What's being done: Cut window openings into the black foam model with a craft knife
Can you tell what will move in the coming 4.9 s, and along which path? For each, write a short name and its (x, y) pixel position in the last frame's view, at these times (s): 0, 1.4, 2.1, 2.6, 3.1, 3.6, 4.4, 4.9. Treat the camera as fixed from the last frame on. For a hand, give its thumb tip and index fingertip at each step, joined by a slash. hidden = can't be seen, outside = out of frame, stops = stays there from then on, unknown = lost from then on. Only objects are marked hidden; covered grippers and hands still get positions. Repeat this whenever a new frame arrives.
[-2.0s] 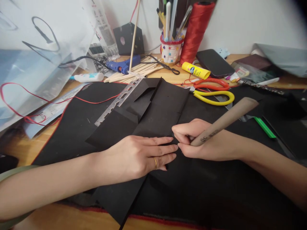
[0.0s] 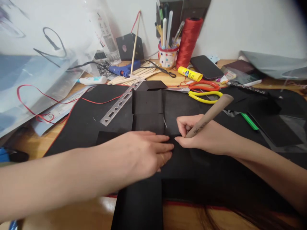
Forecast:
craft knife with long beige handle: (208, 118) (223, 123) (218, 119) (220, 119) (222, 123) (245, 114) (225, 184) (256, 202)
black cross-shaped foam model: (144, 160) (146, 155) (146, 154) (145, 154) (144, 155) (143, 163) (144, 158) (155, 168)
left hand: (168, 170)/(173, 162) (168, 159)/(176, 153) (167, 158)/(175, 152) (166, 159)/(176, 152) (166, 170)/(175, 152) (173, 175)/(177, 150) (180, 134)/(180, 137) (190, 141)/(187, 138)
right hand: (180, 140)/(190, 137) (184, 138)/(194, 137) (179, 140)/(190, 138) (183, 138)/(191, 137) (183, 138)/(192, 138) (189, 122)/(204, 130) (197, 152)/(205, 150) (209, 147)/(227, 145)

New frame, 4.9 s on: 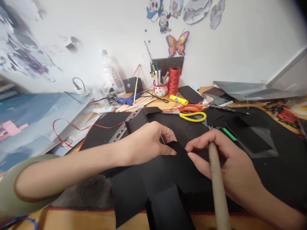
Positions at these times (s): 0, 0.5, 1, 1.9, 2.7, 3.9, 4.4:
craft knife with long beige handle: (217, 185) (200, 196) (256, 179) (226, 133) (203, 118) (200, 124) (201, 124)
black cross-shaped foam model: (156, 172) (175, 171) (169, 180) (159, 168) (155, 156) (153, 154) (152, 154)
left hand: (178, 151)/(176, 149) (149, 157)/(160, 162) unknown
right hand: (191, 155)/(199, 151) (205, 183)/(195, 198) (209, 161)/(221, 163) (191, 135)/(194, 129) (182, 124)/(186, 130) (176, 133)/(184, 134) (177, 135)/(185, 133)

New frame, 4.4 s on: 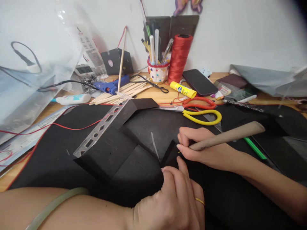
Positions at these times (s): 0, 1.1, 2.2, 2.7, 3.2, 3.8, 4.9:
craft knife with long beige handle: (223, 137) (231, 140) (227, 144) (230, 143) (234, 141) (230, 136) (212, 133)
black cross-shaped foam model: (139, 179) (138, 178) (137, 177) (138, 176) (139, 175) (150, 183) outside
left hand: (195, 193)/(188, 179) (188, 199)/(185, 183) (188, 200)/(187, 184) (192, 198)/(187, 183) (192, 196)/(188, 182) (177, 156)/(175, 159) (176, 178)/(183, 171)
right hand: (180, 148)/(193, 149) (185, 148)/(195, 148) (189, 147)/(198, 150) (190, 148)/(200, 149) (190, 149)/(202, 150) (189, 150)/(200, 150) (187, 154)/(198, 151)

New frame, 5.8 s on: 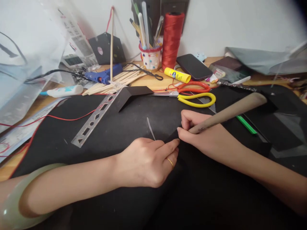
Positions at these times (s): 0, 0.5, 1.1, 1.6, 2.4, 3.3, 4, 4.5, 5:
craft knife with long beige handle: (224, 115) (226, 116) (232, 114) (218, 109) (208, 109) outside (221, 111) hidden (185, 112)
black cross-shaped foam model: (204, 179) (207, 181) (204, 178) (205, 179) (228, 197) outside (258, 200) hidden (200, 147)
left hand: (176, 156)/(178, 152) (173, 157)/(178, 150) (171, 157)/(178, 150) (167, 149)/(176, 148) (169, 150)/(176, 148) outside/(261, 212) (173, 181)/(188, 165) (187, 221)/(201, 193) (172, 189)/(174, 164)
right hand: (181, 130)/(192, 131) (183, 131)/(194, 131) (186, 131)/(196, 130) (183, 131)/(194, 131) (181, 129)/(192, 133) (252, 145)/(235, 140) (195, 91)/(188, 98) unknown

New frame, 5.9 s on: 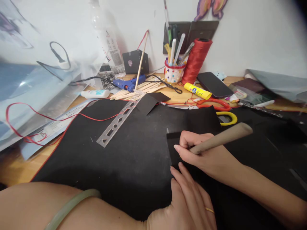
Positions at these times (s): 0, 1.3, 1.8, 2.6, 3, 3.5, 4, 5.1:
craft knife with long beige handle: (218, 139) (253, 127) (233, 135) (235, 142) (238, 144) (236, 146) (231, 148) (236, 143)
black cross-shaped foam model: (209, 157) (212, 158) (200, 136) (196, 134) (194, 134) stops
left hand: (203, 204)/(195, 180) (203, 200)/(198, 174) (214, 203)/(207, 173) (207, 198)/(197, 176) (207, 195)/(199, 178) (206, 195)/(200, 177) (206, 198)/(200, 177) (206, 199)/(197, 178)
right hand: (178, 147)/(191, 154) (195, 137)/(200, 142) (190, 153)/(198, 152) (188, 154)/(198, 156) (184, 154)/(196, 156) (184, 154)/(196, 156) (179, 152)/(194, 155) (185, 149)/(199, 154)

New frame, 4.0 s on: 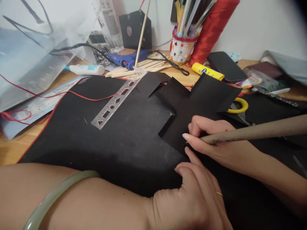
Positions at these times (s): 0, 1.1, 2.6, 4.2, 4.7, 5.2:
craft knife with long beige handle: (250, 133) (255, 128) (260, 109) (269, 159) outside hidden
black cross-shaped foam model: (200, 119) (201, 119) (208, 123) (205, 117) (210, 123) (215, 125)
left hand: (211, 184)/(205, 163) (211, 184)/(201, 164) (183, 143)/(185, 143) (182, 137)/(180, 138) (189, 133)/(183, 136) (165, 137)/(173, 133)
right hand: (185, 136)/(201, 141) (190, 134)/(207, 140) (200, 120)/(208, 126) (206, 141)/(205, 146) unknown

